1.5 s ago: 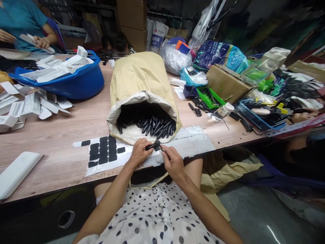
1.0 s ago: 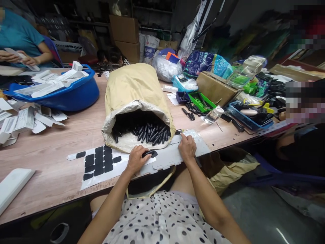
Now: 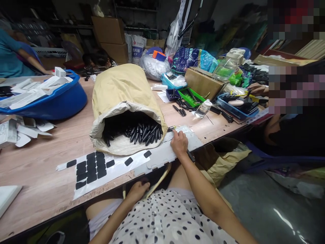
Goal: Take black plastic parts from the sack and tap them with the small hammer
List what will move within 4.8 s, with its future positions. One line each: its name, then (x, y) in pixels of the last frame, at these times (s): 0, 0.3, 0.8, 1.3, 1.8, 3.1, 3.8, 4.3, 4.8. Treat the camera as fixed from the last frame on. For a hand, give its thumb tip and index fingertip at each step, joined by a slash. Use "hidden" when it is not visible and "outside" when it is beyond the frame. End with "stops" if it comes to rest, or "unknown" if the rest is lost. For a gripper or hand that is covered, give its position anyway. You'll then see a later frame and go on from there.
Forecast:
small hammer: (179, 143) (179, 142) (179, 143) (181, 140) (161, 156) (182, 139) stops
black plastic part: hidden (147, 137) (145, 139) (144, 153) (145, 152) (144, 154) (144, 154) (154, 180) hidden
left hand: (152, 183)/(149, 191) (152, 157)/(153, 154) (143, 143)/(143, 142) (143, 156)/(143, 153) (143, 155)/(144, 153) (142, 157)/(142, 155) (142, 158)/(142, 155) (152, 184)/(153, 183) (147, 185)/(147, 183)
right hand: (175, 137)/(173, 131) (174, 137)/(173, 131) (175, 137)/(173, 131) (178, 136)/(175, 130) (157, 154)/(151, 148) (177, 134)/(174, 129) stops

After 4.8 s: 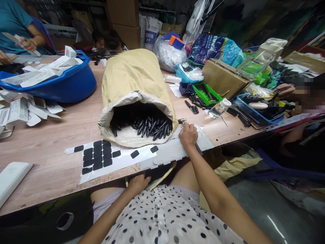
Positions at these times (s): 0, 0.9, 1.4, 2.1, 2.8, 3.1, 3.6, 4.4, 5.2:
small hammer: (188, 135) (188, 135) (188, 135) (193, 130) (162, 156) (158, 158) (191, 134) (189, 136) (189, 136)
black plastic part: hidden hidden (147, 136) (147, 145) (147, 147) (146, 146) (149, 147) (133, 136) hidden
left hand: (149, 177)/(148, 175) (150, 118)/(146, 115) (152, 139)/(149, 136) (147, 147)/(149, 144) (148, 148)/(149, 146) (148, 148)/(149, 147) (149, 149)/(149, 147) (130, 133)/(134, 133) (146, 176)/(146, 176)
right hand: (184, 129)/(184, 124) (183, 129)/(183, 124) (183, 129)/(183, 124) (190, 128)/(191, 120) (160, 151)/(154, 143) (156, 155)/(150, 147) (188, 130)/(185, 124) (185, 130)/(182, 124) (184, 130)/(182, 124)

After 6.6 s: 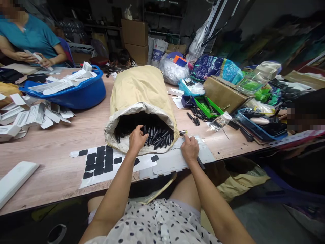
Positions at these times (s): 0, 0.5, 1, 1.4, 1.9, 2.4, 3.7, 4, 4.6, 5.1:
small hammer: (191, 148) (190, 148) (190, 146) (166, 162) (160, 167) (191, 145) (191, 148) stops
black plastic part: (144, 130) (148, 154) (147, 156) (148, 156) (147, 156) (149, 157) (149, 184) hidden hidden hidden
left hand: (146, 135)/(144, 127) (149, 156)/(149, 154) (148, 159)/(149, 156) (148, 158)/(150, 156) (149, 158)/(151, 157) (149, 159)/(150, 157) (154, 190)/(151, 194) (162, 183)/(159, 192) (141, 142)/(141, 142) (145, 142)/(141, 145)
right hand: (185, 142)/(184, 135) (186, 141)/(183, 135) (187, 140)/(184, 135) (164, 160)/(159, 152) (159, 164)/(153, 155) (188, 141)/(185, 135) (186, 142)/(184, 136) stops

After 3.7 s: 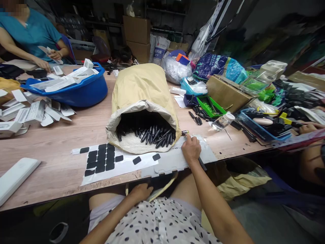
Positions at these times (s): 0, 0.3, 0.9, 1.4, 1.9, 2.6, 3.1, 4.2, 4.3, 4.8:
small hammer: (192, 148) (192, 148) (191, 148) (191, 148) (192, 148) (192, 148) (192, 148) (192, 148) (192, 147) (167, 162)
black plastic part: hidden hidden (143, 137) (143, 140) (143, 149) (145, 143) (145, 143) (151, 154) stops
left hand: (154, 189)/(151, 192) (164, 182)/(160, 190) (143, 140)/(142, 140) (147, 141)/(143, 143) (146, 143)/(144, 145) (146, 143)/(147, 143) (144, 146)/(149, 141) (148, 157)/(149, 151) (149, 157)/(148, 152) (150, 157)/(150, 155)
right hand: (187, 141)/(186, 135) (187, 141)/(186, 135) (186, 142)/(185, 135) (186, 141)/(186, 135) (187, 141)/(186, 135) (186, 142)/(186, 135) (186, 142)/(186, 135) (187, 141)/(186, 135) (188, 140)/(186, 134) (164, 159)/(160, 152)

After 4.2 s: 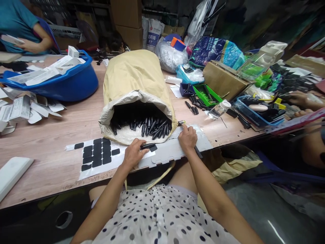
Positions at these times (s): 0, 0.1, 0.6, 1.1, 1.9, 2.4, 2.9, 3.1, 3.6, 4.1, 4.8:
small hammer: (188, 138) (189, 137) (164, 152) (159, 155) (193, 137) (190, 137) (190, 138) (190, 138) (189, 139) (189, 138) (193, 134)
black plastic part: (148, 146) (148, 145) (147, 145) (147, 146) (150, 146) (160, 170) hidden hidden hidden hidden hidden
black plastic part: hidden hidden hidden hidden hidden hidden hidden hidden hidden (126, 130) (147, 146)
left hand: (146, 149)/(146, 144) (146, 149)/(146, 145) (147, 149)/(148, 147) (148, 149)/(148, 148) (147, 148)/(148, 147) (155, 170)/(156, 173) unknown
right hand: (183, 131)/(182, 125) (185, 131)/(182, 125) (161, 150)/(156, 143) (156, 152)/(150, 145) (190, 134)/(187, 127) (186, 132)/(185, 127) (185, 132)/(185, 127) (185, 132)/(185, 127) (184, 132)/(184, 127) (184, 132)/(184, 127) (189, 130)/(188, 125)

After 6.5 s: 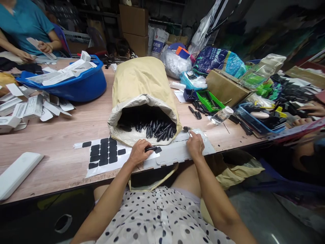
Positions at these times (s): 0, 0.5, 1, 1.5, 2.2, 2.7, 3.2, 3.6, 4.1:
black plastic part: (151, 148) (156, 160) hidden hidden hidden hidden hidden hidden hidden
black plastic part: hidden hidden hidden hidden hidden (130, 130) (141, 131) (151, 148) (150, 150)
left hand: (150, 151)/(151, 149) (154, 161)/(155, 163) (150, 174)/(148, 186) (169, 184)/(170, 179) (184, 196)/(195, 190) (128, 132)/(131, 129) (138, 136)/(142, 131) (148, 151)/(154, 147) (151, 152)/(151, 149)

